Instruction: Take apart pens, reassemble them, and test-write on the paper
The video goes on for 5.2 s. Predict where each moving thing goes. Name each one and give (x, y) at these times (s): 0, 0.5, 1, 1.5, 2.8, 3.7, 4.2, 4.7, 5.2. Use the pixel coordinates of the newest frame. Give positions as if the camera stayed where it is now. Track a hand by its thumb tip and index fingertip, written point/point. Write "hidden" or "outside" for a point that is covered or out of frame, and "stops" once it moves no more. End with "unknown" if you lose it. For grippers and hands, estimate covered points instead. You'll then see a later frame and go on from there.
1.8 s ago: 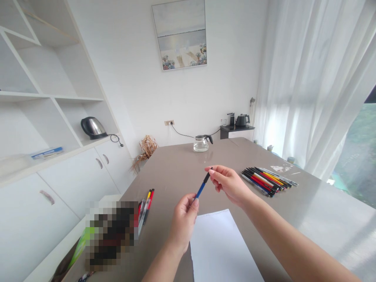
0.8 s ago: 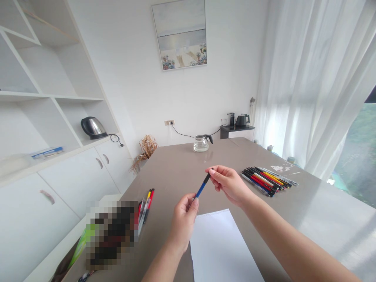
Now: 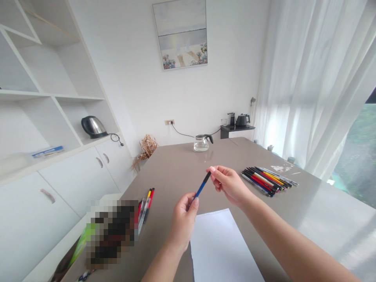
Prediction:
blue pen with black grip: (200, 189) (201, 189) (203, 191) (202, 190) (201, 195) (200, 196) (200, 192) (172, 189) (170, 189)
left hand: (199, 199)/(200, 196) (200, 199)/(201, 196) (196, 198)/(201, 208) (195, 198)/(200, 209) (188, 195)/(203, 203) (189, 195)/(204, 204) (195, 198)/(201, 205) (181, 192)/(183, 194) (179, 192)/(182, 190)
right hand: (213, 170)/(212, 177) (213, 170)/(211, 176) (213, 169)/(214, 176) (214, 168)/(210, 173) (215, 168)/(210, 174) (213, 170)/(209, 175) (211, 171)/(205, 175) (189, 209)/(194, 213) (195, 198)/(193, 204)

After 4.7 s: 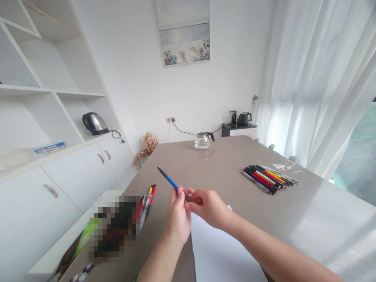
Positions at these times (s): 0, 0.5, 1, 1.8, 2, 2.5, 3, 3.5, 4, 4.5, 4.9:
blue pen with black grip: (175, 185) (172, 185) (177, 197) (225, 171) (236, 173) (238, 174) (240, 174) (235, 176) (226, 181) (229, 199) (231, 203)
white sheet of paper: (222, 249) (222, 249) (222, 249) (222, 249) (222, 249) (224, 248) (227, 251) (242, 251) (246, 255) stops
left hand: (183, 189)/(185, 190) (182, 188)/(184, 186) (188, 192)/(190, 194) (225, 238)/(224, 225) (225, 241)/(225, 227) (227, 250)/(224, 232) outside/(227, 241) outside/(232, 234) outside/(230, 234) outside/(230, 235) outside/(230, 236)
right hand: (191, 206)/(196, 209) (197, 194)/(195, 201) (198, 190)/(195, 187) (236, 154)/(234, 153) (251, 149)/(241, 152) (252, 154)/(249, 155) (251, 155)/(252, 156) (247, 156)/(246, 158) (233, 167)/(228, 166) (221, 202)/(224, 200) (219, 209)/(216, 210)

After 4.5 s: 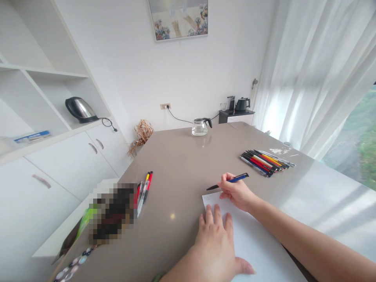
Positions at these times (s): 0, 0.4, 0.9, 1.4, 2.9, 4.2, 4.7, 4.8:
blue pen with black grip: (229, 182) (231, 185) (227, 188) (227, 188) (239, 174) (279, 155) (273, 150) (269, 153)
left hand: (263, 277)/(229, 214) (260, 276)/(229, 216) (262, 270)/(230, 212) unknown
right hand: (221, 184)/(224, 183) (219, 191)/(215, 192) (218, 193)/(216, 197) (219, 193)/(217, 197) (244, 163)/(242, 168) (296, 151)/(293, 154) (279, 156)/(278, 154) (279, 157)/(278, 155)

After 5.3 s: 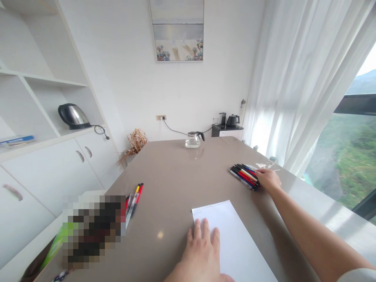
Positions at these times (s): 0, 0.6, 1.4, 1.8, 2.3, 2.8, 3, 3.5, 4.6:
clear gel pen: (131, 210) (131, 210) (131, 210) (149, 208) (173, 206) (200, 204) (201, 201) (199, 196) (202, 194)
left hand: outside/(217, 229) (223, 264)/(216, 228) (194, 215)/(189, 212) (143, 200)/(137, 199) (138, 201)/(134, 204) (196, 207)/(197, 208) (194, 207)/(195, 205) (189, 198)/(189, 198) (187, 197)/(186, 196)
right hand: (258, 172)/(256, 172) (250, 171)/(247, 174) (211, 210)/(213, 220) (210, 211)/(215, 221) (210, 212)/(213, 222) (211, 202)/(207, 200) (214, 197)/(213, 206) (218, 194)/(213, 197) (218, 194)/(213, 195)

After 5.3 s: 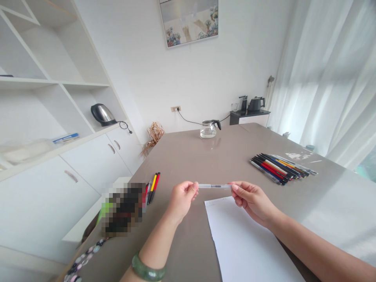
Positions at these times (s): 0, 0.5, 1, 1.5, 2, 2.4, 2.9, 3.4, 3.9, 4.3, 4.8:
clear gel pen: (214, 186) (214, 185) (214, 185) (212, 186) (209, 190) (206, 194) (204, 193) (204, 193) (208, 199) (218, 214) (222, 220)
translucent pen cap: hidden hidden hidden (197, 183) (193, 180) (199, 180) (193, 176) (190, 175) (201, 181) (206, 182) (194, 179)
left hand: (197, 184)/(199, 191) (199, 185)/(200, 190) (198, 185)/(199, 186) (194, 183)/(197, 186) (194, 181)/(199, 182) (204, 187)/(208, 183) (197, 183)/(201, 180) (194, 181)/(197, 179) (205, 188)/(207, 185) (211, 191)/(214, 189) (197, 182)/(200, 180)
right hand: (236, 186)/(230, 188) (236, 186)/(230, 187) (236, 187)/(230, 187) (235, 189)/(230, 190) (226, 199)/(222, 203) (218, 214)/(216, 218) (219, 212)/(218, 215) (220, 215)/(216, 213) (217, 218)/(213, 212) (218, 211)/(219, 222) (219, 212)/(217, 217)

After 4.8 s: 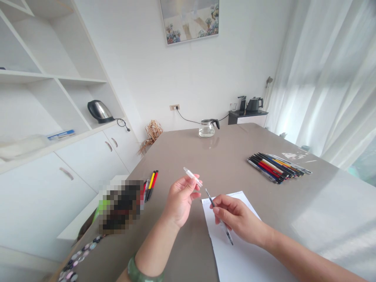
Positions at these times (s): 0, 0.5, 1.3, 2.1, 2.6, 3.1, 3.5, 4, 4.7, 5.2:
clear gel pen: (219, 216) (223, 214) (223, 213) (224, 213) (223, 213) (224, 213) (224, 213) (223, 213) (222, 217) (228, 214)
translucent pen cap: (193, 176) (179, 182) (182, 184) (181, 184) (182, 184) (179, 183) (180, 184) (181, 182) (196, 180) (188, 181)
left hand: (195, 180)/(198, 177) (182, 186)/(180, 185) (183, 188)/(179, 192) (182, 187)/(175, 191) (183, 189)/(177, 190) (182, 187)/(175, 190) (183, 188)/(175, 190) (189, 180)/(188, 183) (197, 182)/(200, 186) (191, 183)/(187, 190)
right hand: (216, 209)/(215, 214) (219, 204)/(216, 209) (219, 202)/(217, 208) (220, 203)/(217, 208) (220, 203)/(217, 208) (220, 203)/(217, 208) (219, 203)/(218, 209) (220, 202)/(218, 208) (218, 207)/(216, 214) (224, 203)/(222, 209)

